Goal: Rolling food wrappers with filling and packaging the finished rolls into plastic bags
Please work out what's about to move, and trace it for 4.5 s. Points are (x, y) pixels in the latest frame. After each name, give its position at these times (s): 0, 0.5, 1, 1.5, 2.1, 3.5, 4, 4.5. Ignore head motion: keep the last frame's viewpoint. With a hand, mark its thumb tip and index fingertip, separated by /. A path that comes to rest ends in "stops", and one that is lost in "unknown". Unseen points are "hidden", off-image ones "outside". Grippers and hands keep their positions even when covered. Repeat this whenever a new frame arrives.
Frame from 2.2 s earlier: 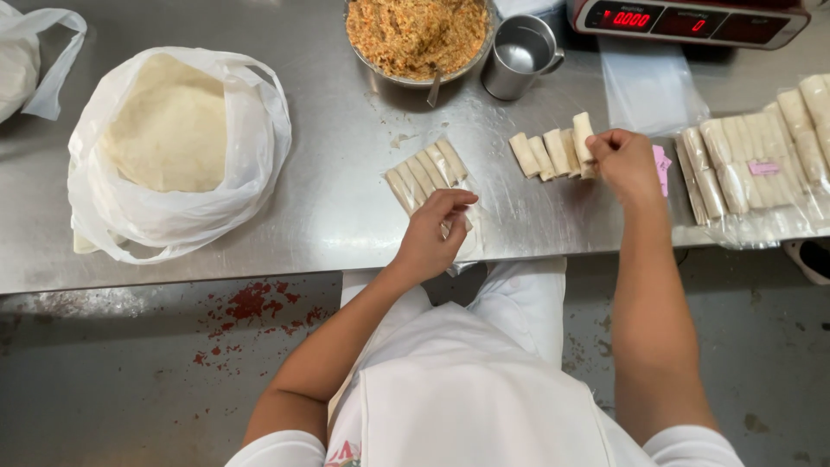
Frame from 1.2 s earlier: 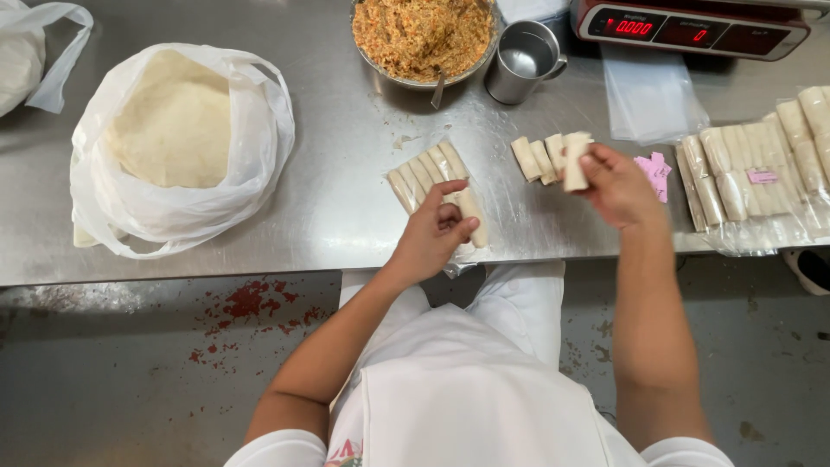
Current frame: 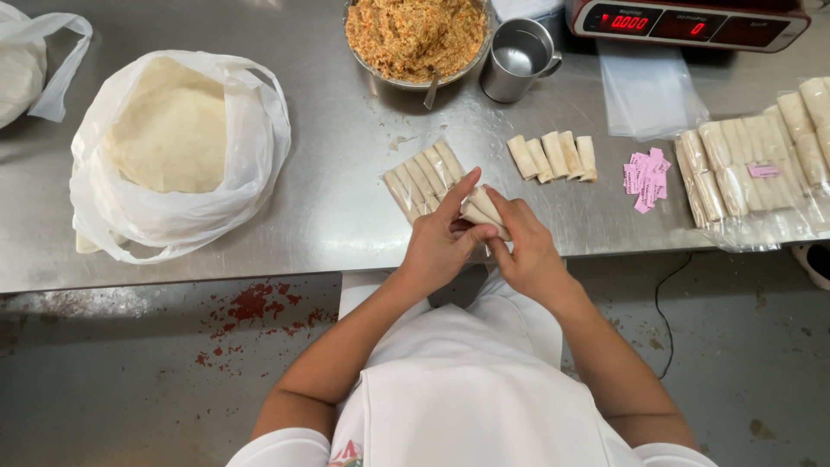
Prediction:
clear plastic bag of rolls: (428, 185) (428, 185) (428, 185) (433, 196) (432, 193) (431, 198) (431, 200) (567, 239)
spring roll: (490, 208) (491, 222) (502, 224) (515, 267) hidden hidden hidden hidden
spring roll: (480, 219) (491, 235) (501, 238) (507, 278) hidden hidden hidden hidden
left hand: (491, 228)/(473, 173) (490, 244)/(481, 208) (488, 243)/(478, 197) (485, 289)/(472, 219) (503, 226)/(495, 236) (469, 259)/(458, 229) (466, 239)/(453, 235) (412, 249)/(395, 198)
right hand: (484, 232)/(486, 190) (501, 246)/(533, 223) (499, 247)/(512, 206) (507, 289)/(519, 262) (491, 234)/(497, 233) (481, 268)/(480, 253) (482, 268)/(487, 243) (600, 165)/(578, 169)

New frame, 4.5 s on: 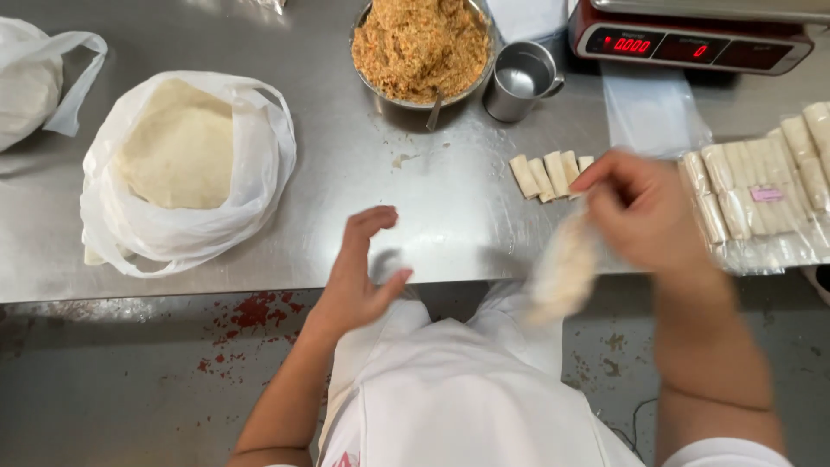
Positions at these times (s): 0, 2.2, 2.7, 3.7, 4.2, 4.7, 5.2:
clear plastic bag of rolls: (565, 263) (692, 24) (441, 238) stops
pink paper label: hidden hidden hidden (646, 224) (561, 238) (516, 271) (466, 244)
left hand: (411, 271)/(395, 220) (369, 244)/(381, 232) (386, 212)/(391, 194) (488, 280)/(484, 229) (524, 266)/(521, 230) (513, 283)/(504, 263) (499, 283)/(491, 281)
right hand: (600, 191)/(577, 195) outside (514, 260)/(513, 246) (651, 214)/(661, 227) (561, 244)/(563, 245) (525, 278)/(524, 276) (479, 256)/(473, 261)

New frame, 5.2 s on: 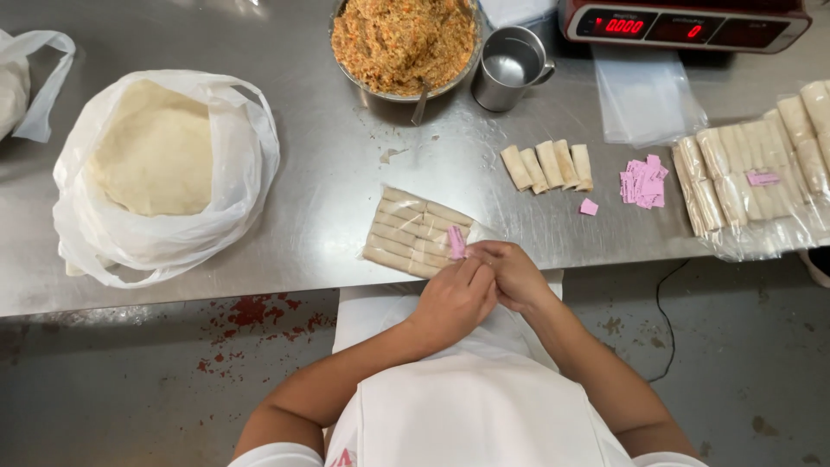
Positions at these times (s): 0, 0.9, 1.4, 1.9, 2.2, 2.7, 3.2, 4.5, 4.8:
clear plastic bag of rolls: (425, 236) (425, 236) (426, 233) (555, 250) (782, 158) (759, 169) stops
pink paper label: (456, 241) (444, 226) (438, 229) (532, 232) (792, 136) (778, 151) stops
left hand: (491, 280)/(483, 279) (458, 273)/(460, 233) (462, 278)/(475, 269) (449, 291)/(457, 263) (411, 255)/(418, 234) (409, 254)/(417, 236) (406, 256)/(416, 238) (185, 181)/(180, 172) (232, 194)/(194, 133)
right hand: (471, 252)/(464, 258) (466, 229)/(472, 264) (496, 275)/(480, 290) (613, 250)/(610, 258) (822, 193)/(822, 196) (791, 229)/(803, 227) (587, 217)/(597, 211) (616, 214)/(610, 200) (588, 225)/(579, 217)

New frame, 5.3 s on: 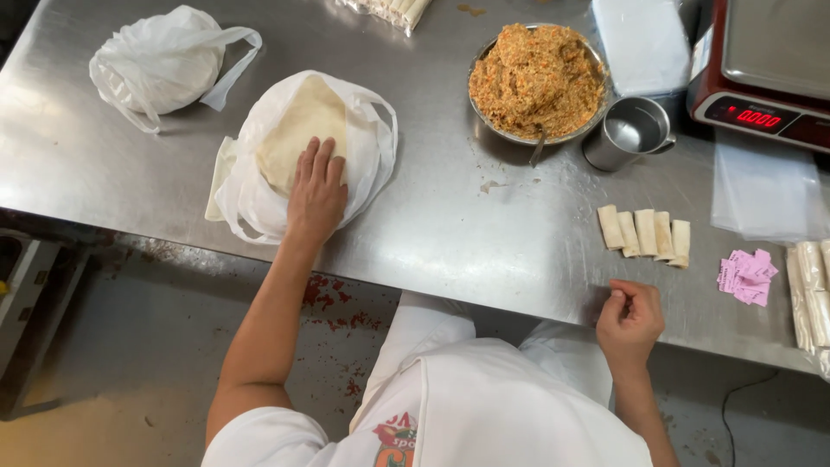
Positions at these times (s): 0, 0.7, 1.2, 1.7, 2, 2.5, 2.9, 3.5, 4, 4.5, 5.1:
thin round wrapper: (303, 130) (290, 87) (492, 284) (541, 203) (508, 263) (503, 263) (505, 266) (516, 263) (513, 260) (506, 261) (501, 257)
metal fork: (538, 148) (538, 148) (538, 148) (538, 148) (538, 148) (538, 148) (538, 148) (538, 148) (538, 148) (538, 148) (568, 110)
left hand: (345, 185)/(340, 162) (263, 63)/(262, 67) (524, 237)/(504, 228) (492, 221)/(497, 218) (460, 289)/(467, 285) (499, 223)/(495, 213) (498, 232)/(493, 226) (480, 221)/(477, 218) (493, 271)/(490, 257) (480, 277)/(472, 242) (491, 299)/(495, 306)
right hand: (623, 291)/(613, 286) (620, 288)/(610, 282) (509, 259)/(516, 237) (587, 222)/(581, 216) (539, 311)/(531, 293) (500, 256)/(497, 241) (499, 255)/(497, 239) (502, 257)/(497, 237) (598, 162)/(620, 127) (488, 223)/(494, 197) (595, 123)/(586, 112)

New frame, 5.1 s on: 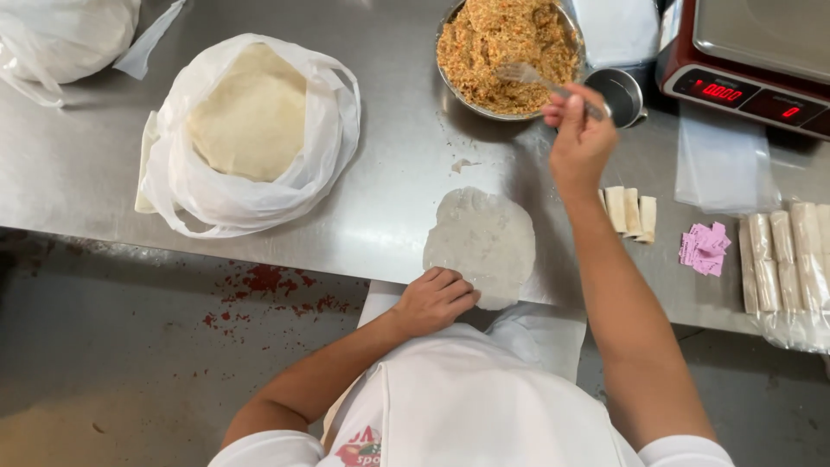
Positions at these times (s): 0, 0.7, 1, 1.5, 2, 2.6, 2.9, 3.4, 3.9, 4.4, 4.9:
thin round wrapper: (480, 246) (480, 246) (480, 246) (480, 246) (487, 237) (485, 229) (485, 227) (485, 225) (486, 224) (485, 225) (484, 217)
metal fork: (547, 86) (527, 222) (571, 215) (521, 233) (564, 172) (536, 132) stops
portion of orange filling: hidden (469, 233) (482, 264) (482, 264) hidden hidden hidden hidden hidden hidden hidden
left hand: (469, 289)/(473, 296) (476, 297)/(471, 299) (480, 284)/(477, 282) (477, 297)/(475, 296) (483, 254)/(480, 252) (467, 264)/(469, 256) (444, 243)/(438, 240) (436, 246)/(443, 239) (477, 255)/(485, 248) (478, 240)/(481, 238) (475, 239)/(480, 228)
right hand: (576, 100)/(566, 89) (560, 204)/(549, 206) (592, 198)/(582, 203) (558, 215)/(545, 224) (559, 176)/(548, 161) (486, 270)/(485, 256) (520, 244)/(538, 252) (526, 247)/(526, 243) (484, 262)/(487, 247) (500, 242)/(505, 240) (494, 236)/(496, 227)

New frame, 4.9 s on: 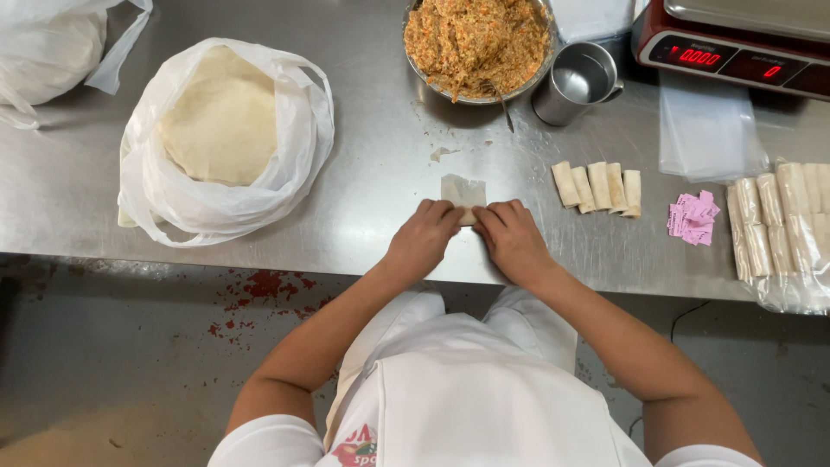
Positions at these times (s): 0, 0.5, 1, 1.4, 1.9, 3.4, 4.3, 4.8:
thin round wrapper: (463, 204) (467, 201) (461, 185) (470, 230) (467, 250) (595, 189) stops
thin round wrapper: hidden hidden (220, 118) (220, 118) (220, 118) (221, 128) (484, 271) (485, 274)
left hand: (457, 227)/(461, 215) (459, 206)/(460, 197) (452, 191)/(451, 182) (466, 236)/(457, 225) (456, 262)/(459, 239) (178, 121)/(161, 118) (450, 267)/(453, 245) (459, 254)/(471, 250)
right hand: (476, 223)/(477, 213) (469, 207)/(478, 195) (468, 191)/(474, 178) (474, 234)/(478, 220) (483, 254)/(478, 234) (508, 235)/(501, 233) (500, 268)/(508, 259) (539, 268)/(539, 220)

